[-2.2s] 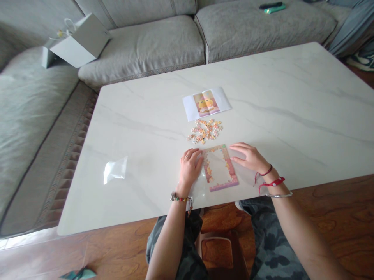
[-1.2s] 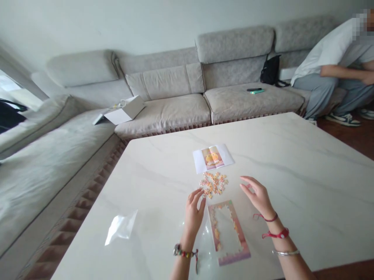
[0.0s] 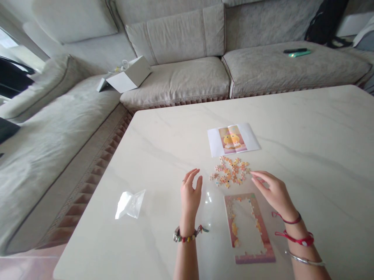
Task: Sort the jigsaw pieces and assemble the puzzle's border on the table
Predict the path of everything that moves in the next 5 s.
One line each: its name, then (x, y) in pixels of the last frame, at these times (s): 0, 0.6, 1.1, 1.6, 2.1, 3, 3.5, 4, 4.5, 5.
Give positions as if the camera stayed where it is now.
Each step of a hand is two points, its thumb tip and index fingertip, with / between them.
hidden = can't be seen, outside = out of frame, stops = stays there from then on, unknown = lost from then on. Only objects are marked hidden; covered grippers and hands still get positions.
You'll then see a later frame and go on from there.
left hand: (200, 178)/(201, 172) (216, 178)/(217, 175) (216, 176)/(218, 176) (217, 181)/(218, 177) (230, 189)/(231, 185) (211, 187)/(210, 181) (209, 187)/(210, 181) (211, 186)/(212, 182) (211, 187)/(212, 183) (216, 186)/(216, 178)
right hand: (255, 180)/(251, 175) (258, 182)/(252, 177) (261, 182)/(255, 177) (257, 184)/(250, 179) (243, 193)/(236, 184) (266, 188)/(260, 183) (262, 186)/(257, 182) (265, 186)/(259, 182) (269, 187)/(262, 182) (268, 188)/(262, 183)

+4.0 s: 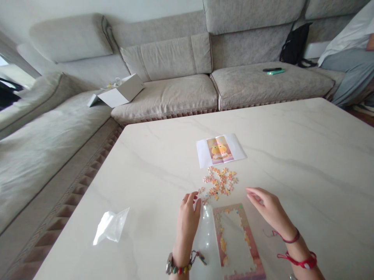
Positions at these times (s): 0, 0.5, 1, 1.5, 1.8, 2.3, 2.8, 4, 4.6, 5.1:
left hand: (199, 200)/(200, 195) (198, 200)/(201, 195) (204, 199)/(204, 190) (211, 199)/(210, 185) (212, 197)/(210, 184) (211, 199)/(212, 188) (207, 199)/(214, 189) (200, 197)/(203, 186) (198, 200)/(202, 190) (191, 203)/(193, 194)
right hand: (251, 196)/(246, 192) (254, 197)/(248, 191) (254, 197)/(249, 192) (255, 197)/(250, 192) (256, 197)/(251, 193) (254, 198)/(249, 192) (232, 194)/(224, 184) (231, 193)/(226, 189) (234, 194)/(227, 189) (250, 194)/(243, 187)

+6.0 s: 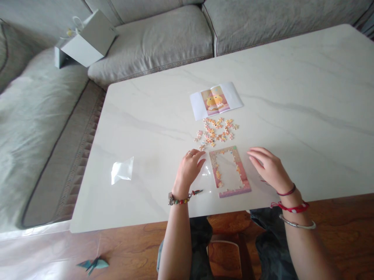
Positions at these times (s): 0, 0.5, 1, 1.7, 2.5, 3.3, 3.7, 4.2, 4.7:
left hand: (203, 160)/(206, 154) (197, 157)/(200, 151) (202, 155)/(199, 138) (201, 154)/(196, 139) (205, 159)/(201, 163) stops
right hand: (254, 158)/(246, 154) (252, 155)/(244, 151) (246, 151)/(252, 132) (245, 150)/(247, 133) (252, 155)/(263, 164) stops

